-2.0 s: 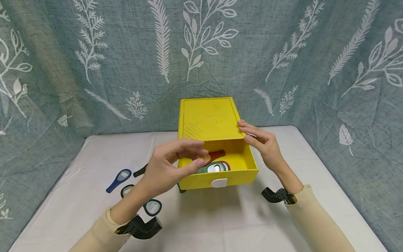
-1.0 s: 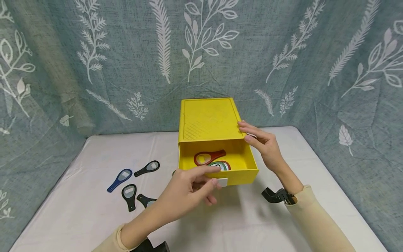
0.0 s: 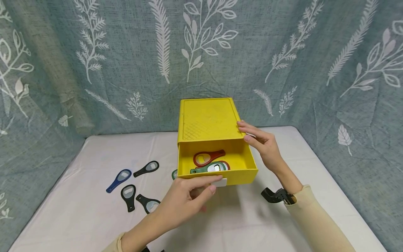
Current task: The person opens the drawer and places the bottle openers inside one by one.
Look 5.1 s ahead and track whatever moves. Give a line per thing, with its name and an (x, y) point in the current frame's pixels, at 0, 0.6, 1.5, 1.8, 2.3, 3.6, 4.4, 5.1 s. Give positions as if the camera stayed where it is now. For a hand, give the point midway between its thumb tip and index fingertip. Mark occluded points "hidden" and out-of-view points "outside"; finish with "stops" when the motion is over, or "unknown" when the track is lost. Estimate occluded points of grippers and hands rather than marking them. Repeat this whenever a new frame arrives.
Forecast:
yellow top drawer: (219, 173) (217, 171) (216, 159) (215, 157) (214, 155) (213, 149) stops
left hand: (212, 181) (211, 179) (206, 166) (206, 163) (205, 160) (204, 150) (198, 162) (198, 165)

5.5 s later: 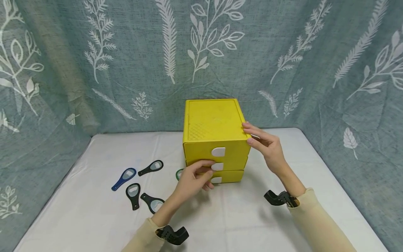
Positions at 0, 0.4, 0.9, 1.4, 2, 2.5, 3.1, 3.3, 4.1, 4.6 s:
yellow middle drawer: (217, 165) (217, 165) (218, 165) (216, 164) (216, 166) (217, 170) (218, 173) (218, 175) (218, 177) (219, 179)
left hand: (207, 166) (208, 166) (209, 165) (209, 165) (210, 166) (211, 173) (212, 180) (212, 182) (211, 184) (212, 187)

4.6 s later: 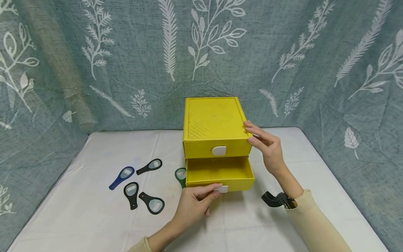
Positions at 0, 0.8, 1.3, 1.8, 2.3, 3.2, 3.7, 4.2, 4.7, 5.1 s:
green bottle opener: (182, 177) (182, 177) (182, 177) (182, 177) (182, 177) (181, 178) (182, 177) (181, 178) (179, 186) (177, 188)
left hand: (212, 187) (212, 195) (190, 203) (168, 181) (177, 178) (177, 178) (175, 177) (176, 176) (172, 182) (171, 184)

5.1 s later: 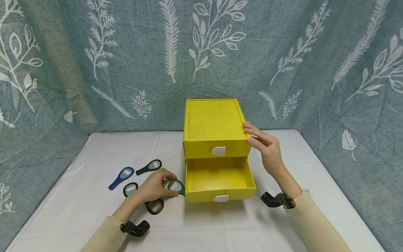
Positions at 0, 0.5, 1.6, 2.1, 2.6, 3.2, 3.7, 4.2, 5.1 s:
green bottle opener: (178, 188) (176, 190) (174, 188) (170, 185) (161, 176) (165, 169) (189, 173) (210, 170) (211, 184)
left hand: (171, 184) (168, 186) (165, 186) (160, 183) (151, 177) (154, 171) (177, 175) (197, 170) (201, 169)

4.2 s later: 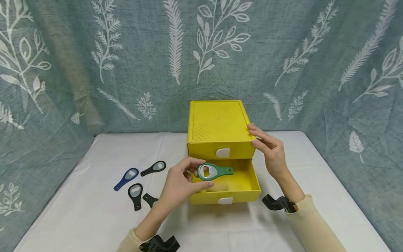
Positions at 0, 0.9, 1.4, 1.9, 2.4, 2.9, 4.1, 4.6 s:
green bottle opener: (214, 172) (216, 186) stops
black bottle opener: (150, 200) (150, 200) (150, 200) (150, 200) (150, 200) (159, 200) (162, 197) (163, 200)
left hand: (202, 172) (206, 170) (188, 164) (156, 182) (157, 199) (158, 198) (163, 200) (161, 202)

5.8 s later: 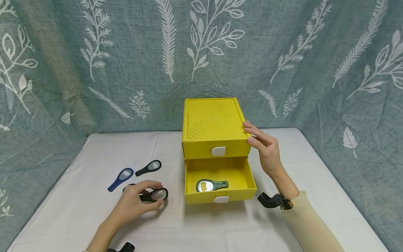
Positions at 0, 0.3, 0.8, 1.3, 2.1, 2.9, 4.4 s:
black bottle opener: (154, 195) (154, 194) (159, 178) (188, 172) (210, 172) (211, 186) (211, 186)
left hand: (156, 192) (156, 190) (161, 176) (189, 171) (210, 173) (192, 172) (151, 164)

